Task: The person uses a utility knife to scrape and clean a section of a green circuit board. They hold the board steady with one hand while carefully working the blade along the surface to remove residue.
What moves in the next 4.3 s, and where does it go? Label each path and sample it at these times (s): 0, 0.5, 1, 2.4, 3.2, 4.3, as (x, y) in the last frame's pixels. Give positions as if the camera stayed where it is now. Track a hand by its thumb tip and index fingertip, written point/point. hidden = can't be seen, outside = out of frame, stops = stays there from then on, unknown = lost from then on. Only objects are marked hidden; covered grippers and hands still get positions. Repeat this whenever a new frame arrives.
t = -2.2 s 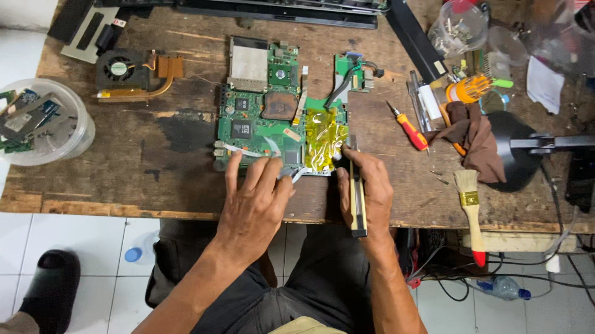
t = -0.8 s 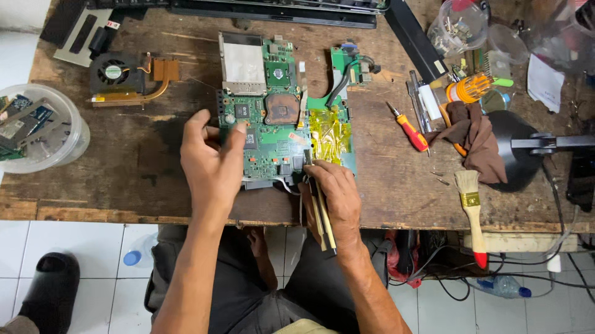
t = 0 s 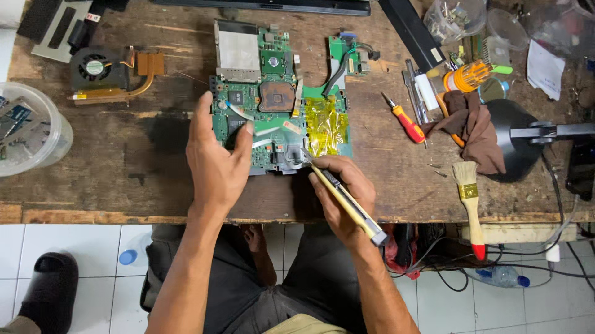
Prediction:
yellow and black utility knife: (348, 202) (381, 178) (377, 179) (359, 139) (347, 133) (364, 149)
left hand: (244, 125)/(204, 93) (303, 175)/(306, 156) (304, 173)/(301, 162) (294, 184)/(297, 176) stops
right hand: (311, 174)/(315, 163) (339, 159)/(343, 152) (338, 161)/(340, 153) (321, 148)/(329, 130) (313, 146)/(318, 125) (319, 152)/(322, 142)

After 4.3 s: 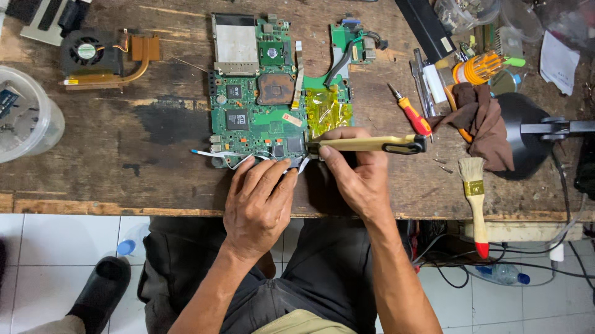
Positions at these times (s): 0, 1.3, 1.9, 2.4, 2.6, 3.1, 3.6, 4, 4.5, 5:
yellow and black utility knife: (367, 145) (357, 172) (352, 192) stops
right hand: (320, 147)/(323, 136) (317, 164)/(316, 161) (315, 169)/(310, 169) stops

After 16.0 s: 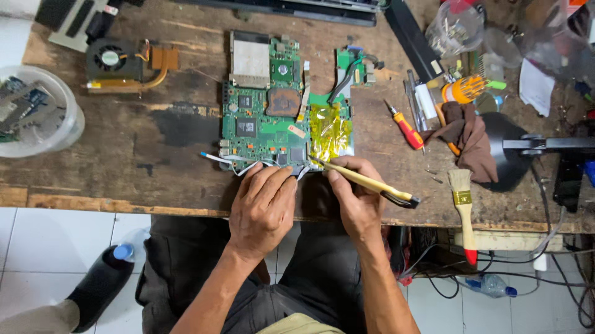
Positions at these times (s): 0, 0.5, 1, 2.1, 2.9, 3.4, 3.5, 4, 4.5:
yellow and black utility knife: (366, 183) (370, 187) (371, 182) (356, 168) (371, 171) (366, 172) (365, 172) (368, 175) (345, 202)
right hand: (332, 169)/(333, 162) (333, 171)/(329, 168) (337, 164)/(340, 154) (318, 163)/(324, 155) (333, 163)/(338, 156) (328, 164)/(334, 156) (327, 165)/(333, 155) (330, 159)/(337, 152) (309, 176)/(310, 170)

